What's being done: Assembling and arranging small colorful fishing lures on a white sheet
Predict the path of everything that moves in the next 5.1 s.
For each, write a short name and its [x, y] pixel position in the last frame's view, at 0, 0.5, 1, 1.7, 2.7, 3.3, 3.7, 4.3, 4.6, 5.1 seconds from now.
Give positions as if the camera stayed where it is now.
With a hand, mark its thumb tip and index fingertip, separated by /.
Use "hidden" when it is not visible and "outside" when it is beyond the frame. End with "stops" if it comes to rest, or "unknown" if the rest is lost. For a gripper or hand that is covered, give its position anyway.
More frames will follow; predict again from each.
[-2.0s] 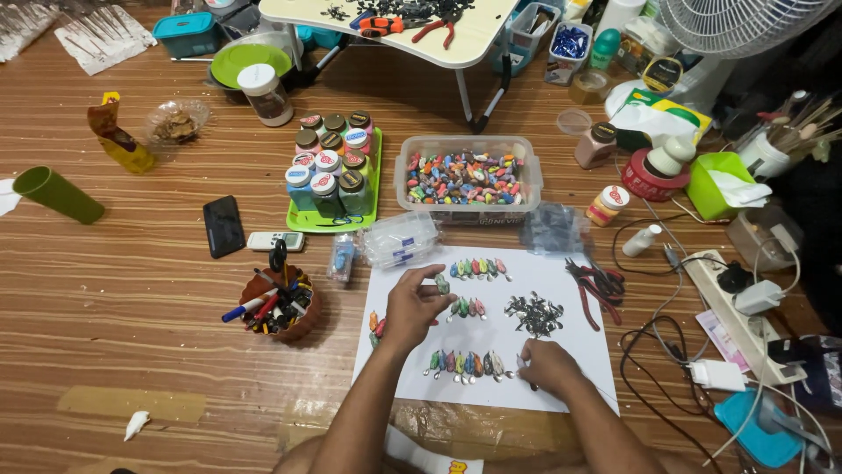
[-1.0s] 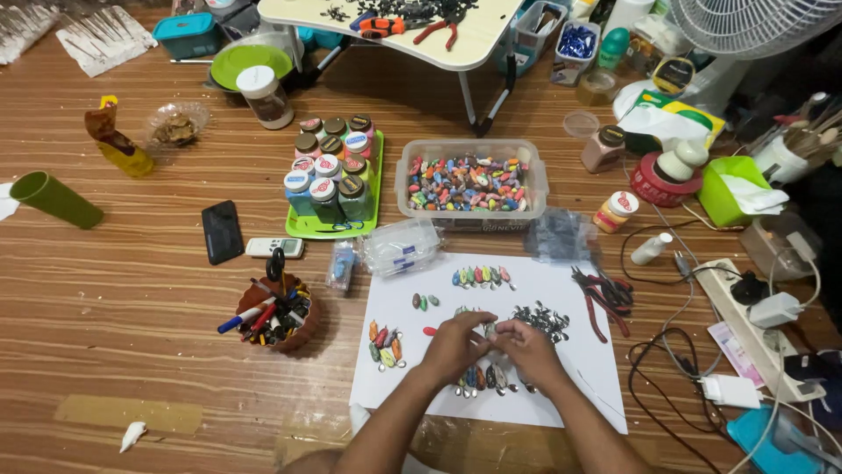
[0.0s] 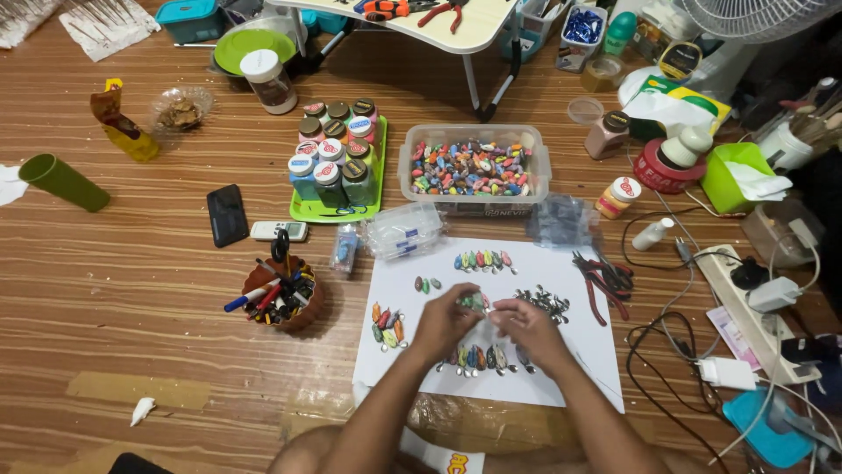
dark green fishing lure: [479, 304] [502, 311] [540, 292] [533, 294] [501, 302] [492, 304] stops
left hand: [480, 320]/[478, 289] [478, 322]/[483, 290] [407, 271]/[403, 246] [415, 293]/[418, 278] [445, 309]/[442, 294] [407, 289]/[406, 275] [425, 307]/[427, 299] [428, 301]/[432, 296] stops
right hand: [495, 317]/[494, 305] [504, 317]/[507, 305] [542, 295]/[544, 290] [537, 300]/[538, 291] [500, 317]/[503, 304] [498, 314]/[500, 306] [516, 317]/[511, 310] [575, 348]/[579, 351] [557, 311]/[558, 310] [517, 298]/[515, 294]

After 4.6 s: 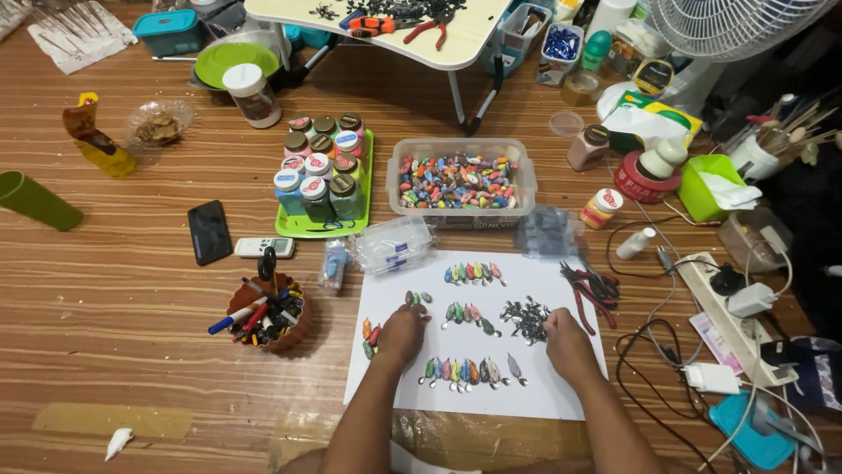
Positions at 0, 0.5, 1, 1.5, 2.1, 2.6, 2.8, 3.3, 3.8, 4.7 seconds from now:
pale purple fishing lure: [514, 367] [514, 367] [514, 367] [514, 367] [514, 367] [514, 367] [514, 367] [514, 367] [514, 367] [487, 330]
left hand: [422, 322]/[424, 315] [425, 322]/[424, 316] [426, 318]/[425, 308] [436, 333]/[438, 324] [445, 339]/[444, 331] [442, 336]/[445, 328] [446, 338]/[446, 329] [448, 352]/[451, 338] [435, 352]/[434, 338] [480, 335]/[478, 327]
right hand: [549, 327]/[550, 326] [508, 314]/[507, 310] [540, 307]/[539, 304] [556, 307]/[548, 305] [529, 338]/[536, 325] [542, 322]/[546, 323] [548, 319]/[549, 321] [566, 303]/[567, 307] [543, 325]/[540, 319] [485, 340]/[491, 327]

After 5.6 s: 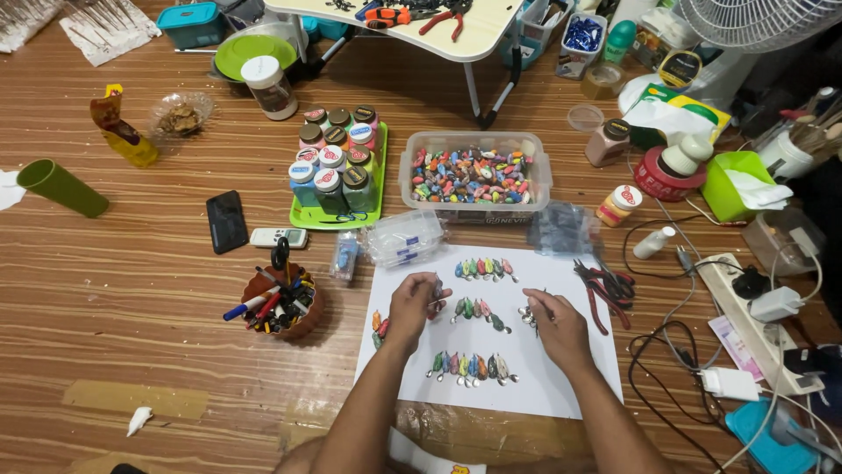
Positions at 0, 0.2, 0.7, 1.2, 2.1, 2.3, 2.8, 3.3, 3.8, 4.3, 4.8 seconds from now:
pale purple fishing lure: [437, 290] [444, 298] [452, 298] [440, 297] [433, 296] [429, 294] [433, 283] [435, 274] [441, 275] stops
left hand: [432, 284]/[435, 278] [443, 288]/[445, 282] [442, 292]/[451, 284] [442, 293]/[443, 282] [441, 296]/[442, 286] [439, 296]/[440, 283] [443, 297]/[435, 274] [441, 288]/[440, 266] stops
right hand: [535, 303]/[524, 294] [518, 311]/[514, 299] [505, 332]/[503, 310] [499, 327]/[504, 317] [511, 317]/[507, 312] [516, 336]/[510, 330] [538, 316]/[534, 306] [531, 291]/[527, 280] [497, 282]/[493, 259] [502, 285]/[496, 258] [502, 283]/[499, 264]

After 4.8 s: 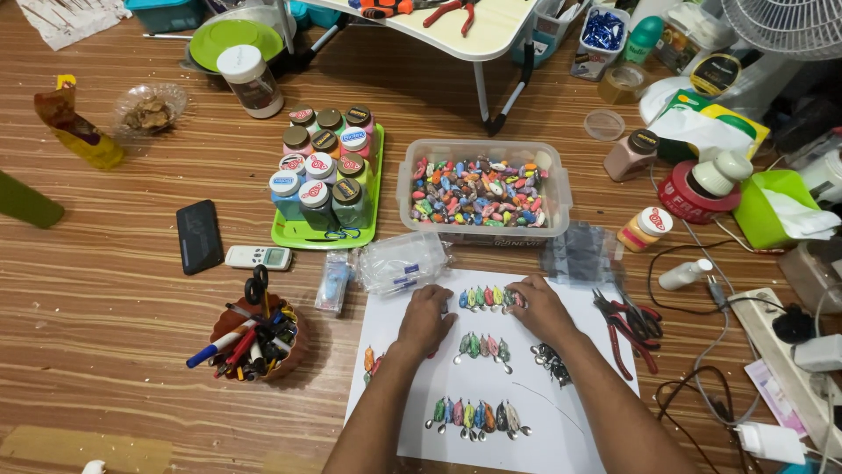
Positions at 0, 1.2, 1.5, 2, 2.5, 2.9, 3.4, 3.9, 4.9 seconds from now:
pale purple fishing lure: [445, 305] [448, 306] [444, 321] [436, 344] [437, 340] [442, 319] [441, 303] stops
left hand: [452, 318]/[450, 295] [452, 321]/[453, 298] [451, 334]/[448, 307] [444, 366]/[434, 327] [447, 360]/[436, 325] [449, 331]/[440, 303] [450, 320]/[444, 290] [495, 307]/[492, 279] [511, 312]/[515, 290]
right hand: [512, 313]/[509, 290] [521, 327]/[520, 295] [534, 352]/[539, 320] [547, 384]/[552, 354] [537, 375]/[545, 346] [536, 352]/[543, 326] [520, 324]/[519, 292] [514, 316]/[511, 291] [523, 313]/[521, 288]

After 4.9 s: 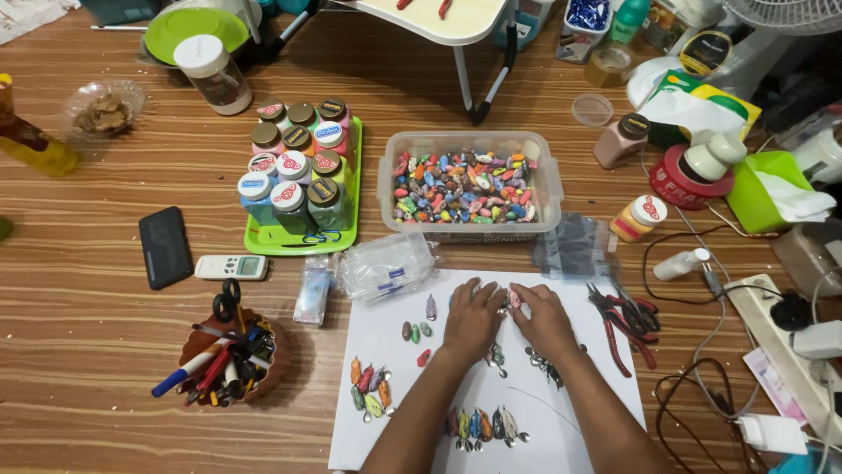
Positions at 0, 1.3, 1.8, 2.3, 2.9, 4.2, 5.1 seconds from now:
red-pink fishing lure: [478, 299] [478, 299] [480, 300] [496, 303] [510, 355] stops
left hand: [501, 315]/[505, 292] [473, 318]/[478, 275] [476, 314]/[483, 278] [487, 319]/[490, 272] [434, 318]/[438, 291] [468, 314]/[469, 290] [478, 315]/[483, 295]
right hand: [514, 315]/[511, 289] [494, 314]/[491, 285] [496, 314]/[495, 284] [496, 314]/[493, 295] [511, 361]/[509, 351] [509, 316]/[509, 289] [512, 316]/[512, 288]

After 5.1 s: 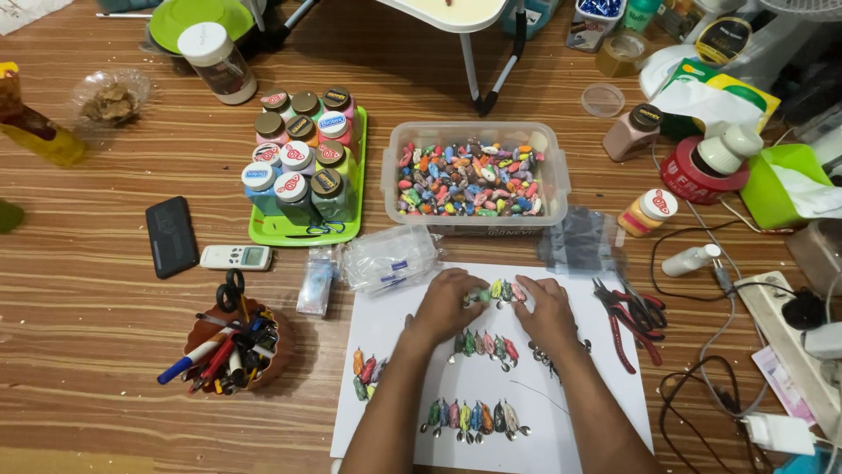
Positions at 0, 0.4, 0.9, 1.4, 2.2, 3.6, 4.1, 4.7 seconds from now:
light green fishing lure: [483, 296] [508, 313] [520, 347] [520, 347] [520, 347] [520, 347] [520, 347] hidden
left hand: [482, 308]/[487, 288] [497, 331]/[509, 296] [462, 308]/[466, 277] [464, 306]/[464, 283] [462, 308]/[461, 285] [420, 348]/[419, 320] [393, 315]/[393, 296] [434, 306]/[434, 284]
right hand: [516, 309]/[517, 280] [510, 327]/[512, 299] [511, 311]/[520, 286] [495, 303]/[493, 280] [527, 317]/[521, 287] [554, 355]/[550, 327] [545, 342]/[545, 316] [464, 313]/[453, 288]

